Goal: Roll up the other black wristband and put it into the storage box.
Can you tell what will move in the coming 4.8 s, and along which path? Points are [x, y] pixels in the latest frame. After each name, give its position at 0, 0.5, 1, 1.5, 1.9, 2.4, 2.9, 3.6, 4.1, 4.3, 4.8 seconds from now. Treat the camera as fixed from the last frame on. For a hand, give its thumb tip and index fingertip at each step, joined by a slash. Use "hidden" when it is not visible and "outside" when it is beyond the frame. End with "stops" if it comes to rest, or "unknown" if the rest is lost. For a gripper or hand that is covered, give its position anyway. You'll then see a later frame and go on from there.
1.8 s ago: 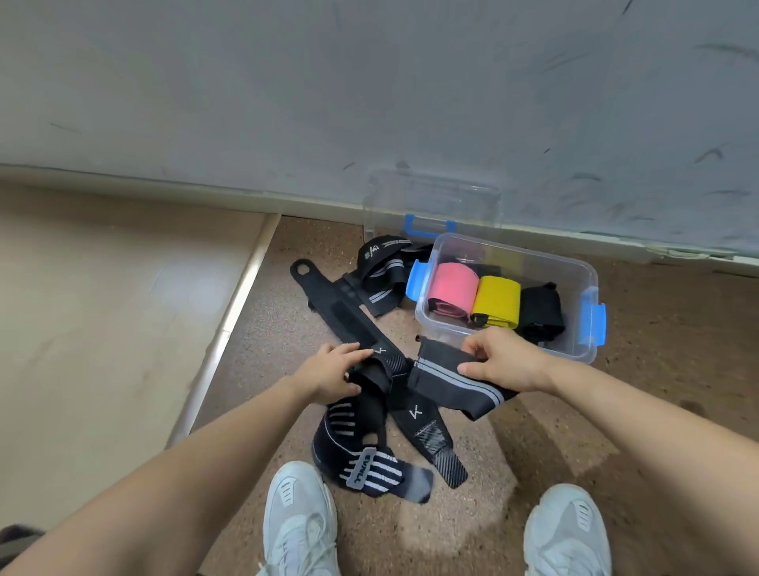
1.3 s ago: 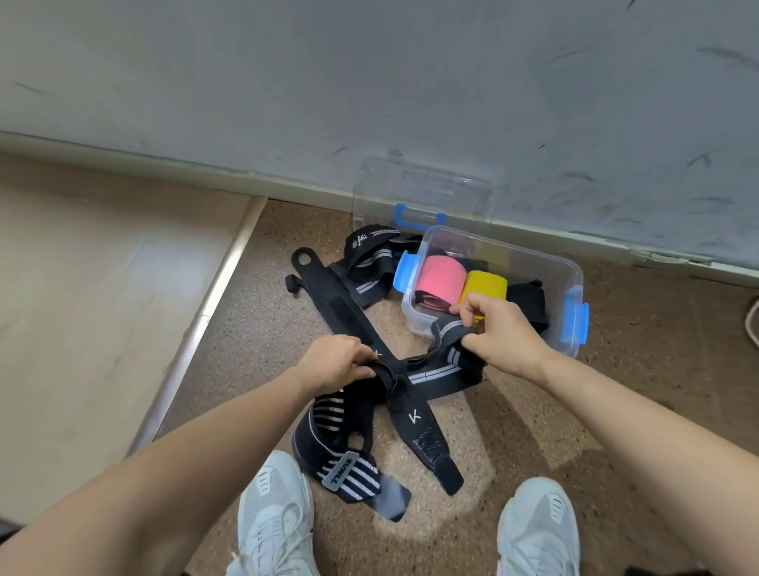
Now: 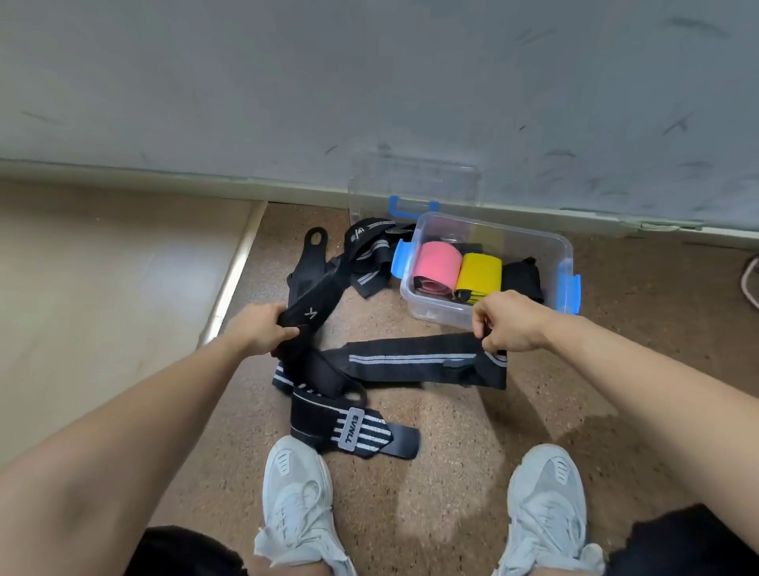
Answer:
black wristband with grey stripes and yellow lettering: [415, 360] [401, 337] [368, 356] [379, 373] [433, 385] [432, 373] [432, 367] [491, 324] [473, 342] [484, 311] [542, 291]
black wristband with grey stripes and white logo: [374, 252] [374, 252] [374, 252] [374, 252] [374, 252] [374, 236] [354, 251] [361, 273] [415, 263] [417, 254] [473, 259]
black strap with K logo and thumb hole: [306, 321] [303, 336] [294, 340] [290, 340] [294, 356] [280, 370] stops
left hand: [297, 329]/[290, 327] [322, 335]/[298, 323] [300, 343]/[295, 299] [302, 388]/[299, 377] [320, 344]/[320, 342] [387, 254]/[369, 241] [334, 243]/[341, 232] [322, 209]/[348, 216] [418, 185]/[427, 198] [408, 182]/[423, 188] [437, 262]/[450, 269]
right hand: [492, 346]/[484, 341] [456, 316]/[448, 316] [360, 348]/[357, 329] [335, 362]/[347, 353] [403, 352]/[407, 344] [414, 343]/[415, 341] [413, 336]/[414, 331] [472, 266]/[450, 253] [428, 289]/[455, 227] [491, 248]/[484, 245] [575, 201]/[563, 201]

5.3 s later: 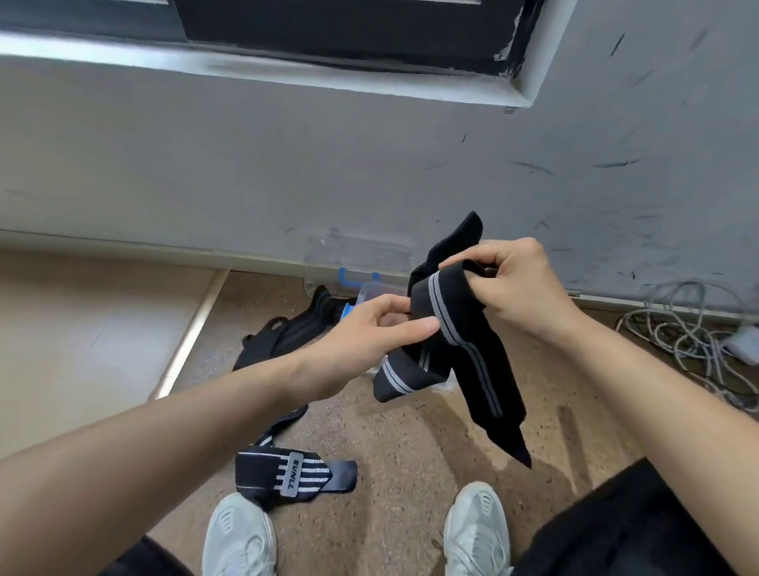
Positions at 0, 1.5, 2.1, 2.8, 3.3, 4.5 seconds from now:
black wristband with grey stripes and yellow lettering: [417, 356] [426, 345] [463, 362] [498, 276] [399, 381] [425, 358]
black wristband with grey stripes and white logo: [465, 333] [351, 352] [399, 317] [395, 338] [352, 355] [344, 308]
left hand: [435, 322]/[426, 309] [354, 334]/[385, 318] [353, 383]/[359, 371] [310, 277]/[327, 261] [344, 289]/[369, 278] [316, 229]/[316, 230]
right hand: [460, 273]/[440, 267] [413, 309]/[408, 288] [462, 261]/[470, 271] [501, 232]/[497, 229] [388, 306]/[387, 290] [415, 273]/[417, 257]

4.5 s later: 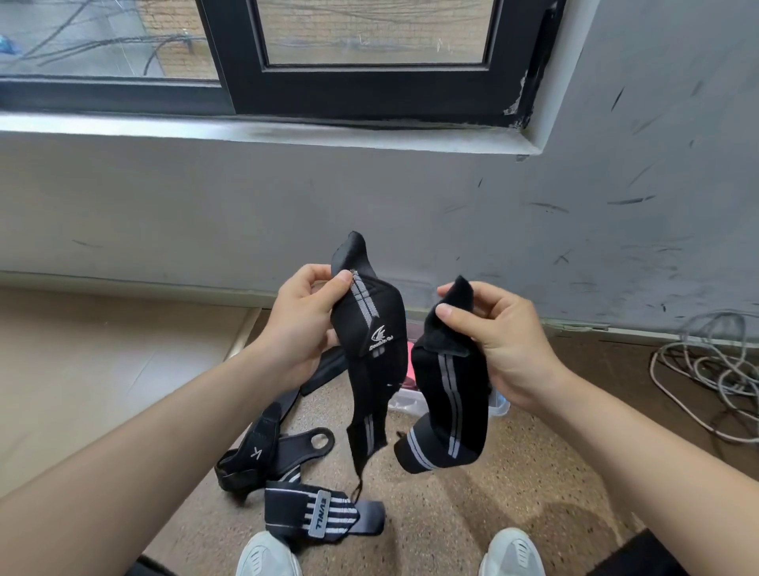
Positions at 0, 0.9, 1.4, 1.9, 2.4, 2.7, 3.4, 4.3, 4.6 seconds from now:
black wristband with grey stripes and yellow lettering: [451, 392] [436, 385] [444, 389] [401, 372] [415, 386] [399, 373] [435, 409] [429, 373] [438, 373]
black wristband with grey stripes and white logo: [374, 344] [377, 348] [383, 350] [368, 389] [377, 397] [377, 336] [375, 333] [402, 334] [414, 324]
left hand: [348, 274]/[348, 275] [381, 314]/[357, 286] [405, 313]/[413, 296] [390, 302]/[401, 313] [392, 307]/[402, 291] [379, 321]/[384, 293] [361, 315]/[361, 288] [391, 296]/[406, 258] [395, 298]/[414, 259]
right hand: [439, 312]/[440, 297] [449, 294]/[439, 287] [420, 313]/[414, 292] [414, 331]/[416, 305] [436, 292]/[431, 309] [431, 310]/[430, 323] [421, 331]/[418, 334] [433, 296]/[440, 307] [434, 308]/[436, 290]

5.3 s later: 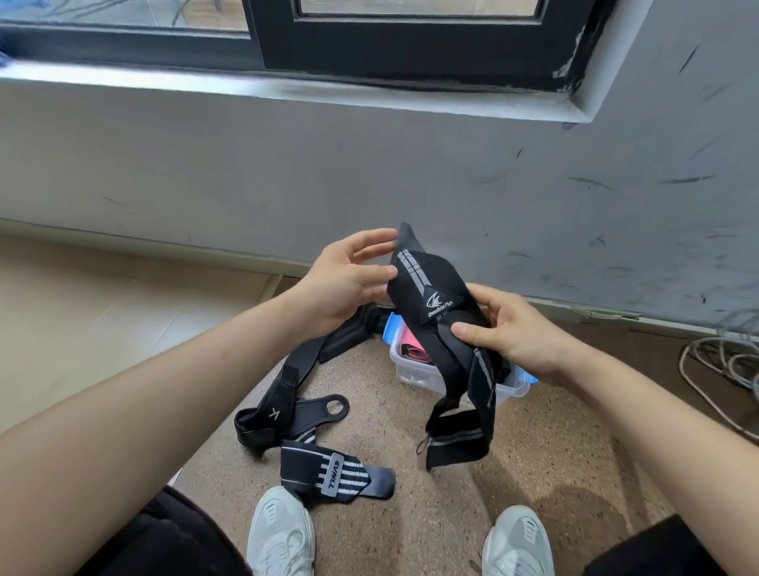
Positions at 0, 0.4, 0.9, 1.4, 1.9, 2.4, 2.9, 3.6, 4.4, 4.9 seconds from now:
black wristband with grey stripes and yellow lettering: [477, 382] [469, 389] [447, 417] [433, 411] [474, 400] [466, 441] [462, 437] [443, 437] [425, 410] [428, 397]
black wristband with grey stripes and white logo: [433, 309] [427, 312] [407, 356] [427, 353] [454, 343] [435, 409] [428, 398] [417, 388] [421, 351] [416, 337]
left hand: [391, 278]/[398, 242] [392, 281]/[399, 253] [385, 302]/[395, 290] [394, 280]/[393, 280] [417, 309]/[436, 304] [411, 374]/[395, 349] [413, 360]/[419, 358] [401, 365]/[407, 377] [409, 333]/[416, 320] [398, 312]/[403, 306]
right hand: [453, 332]/[436, 294] [450, 344]/[434, 309] [422, 377]/[415, 365] [427, 312]/[422, 316] [456, 317]/[448, 296] [435, 396]/[415, 373] [433, 390]/[421, 350] [419, 404]/[410, 347] [430, 338]/[431, 336] [430, 368]/[419, 303]

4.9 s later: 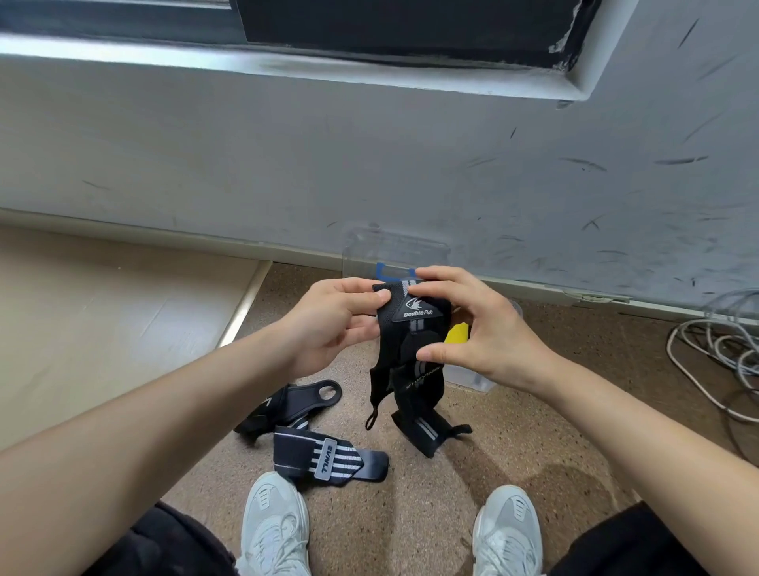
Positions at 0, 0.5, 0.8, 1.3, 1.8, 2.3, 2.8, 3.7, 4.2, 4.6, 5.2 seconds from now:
black wristband with grey stripes and yellow lettering: [419, 382] [417, 369] [428, 361] [424, 354] [422, 342] [425, 328] [427, 313] [437, 300] [422, 265] [442, 294] [434, 295]
black wristband with grey stripes and white logo: [406, 323] [403, 322] [413, 313] [404, 330] [411, 315] [427, 289] [425, 280] [431, 283] [421, 256] [444, 279] [432, 283]
left hand: [388, 298]/[393, 291] [398, 280]/[415, 281] [406, 300]/[410, 285] [401, 304]/[410, 308] [419, 330]/[423, 279] [423, 292]/[423, 240] [422, 283]/[427, 249] [432, 307]/[440, 248] [435, 269]/[424, 232] [420, 275]/[453, 263] [438, 283]/[429, 242]
right hand: [420, 354]/[408, 288] [434, 310]/[428, 300] [435, 302]/[431, 283] [430, 346]/[418, 297] [432, 311]/[430, 291] [431, 290]/[436, 264] [433, 312]/[437, 250] [446, 297]/[450, 243] [431, 294]/[438, 231] [446, 279]/[465, 244] [454, 280]/[456, 229]

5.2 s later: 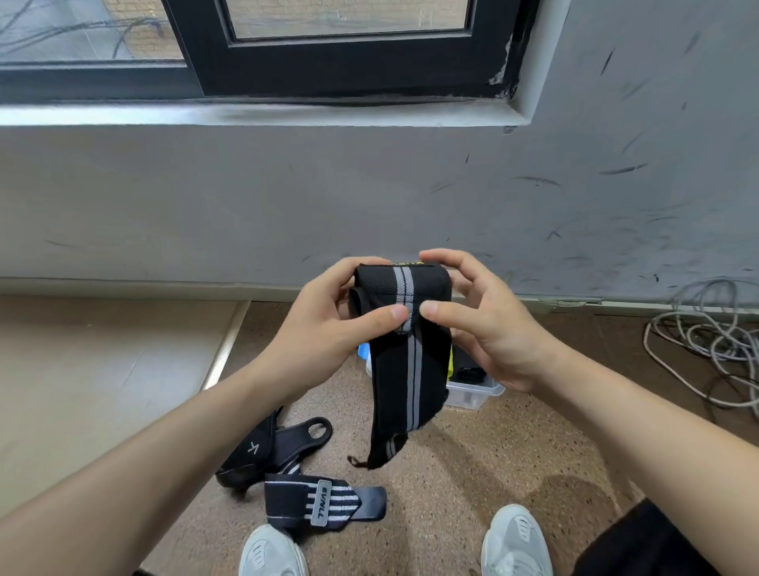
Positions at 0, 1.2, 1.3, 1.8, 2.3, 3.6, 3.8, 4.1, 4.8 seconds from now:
black wristband with grey stripes and yellow lettering: [403, 327] [398, 327] [400, 332] [407, 317] [404, 313] [399, 317] [402, 312] stops
left hand: [405, 316]/[393, 275] [392, 326]/[389, 279] [396, 334]/[395, 281] [397, 308]/[390, 274] [393, 334]/[386, 273] [409, 342]/[382, 272] [404, 331]/[389, 284] [397, 302]/[392, 282] [408, 333]/[385, 297]
right hand: [420, 310]/[417, 259] [419, 298]/[405, 262] [423, 293]/[401, 278] [419, 320]/[422, 281] [421, 320]/[412, 251] [420, 332]/[413, 279] [421, 331]/[422, 273] [424, 342]/[411, 274] [424, 329]/[413, 283]

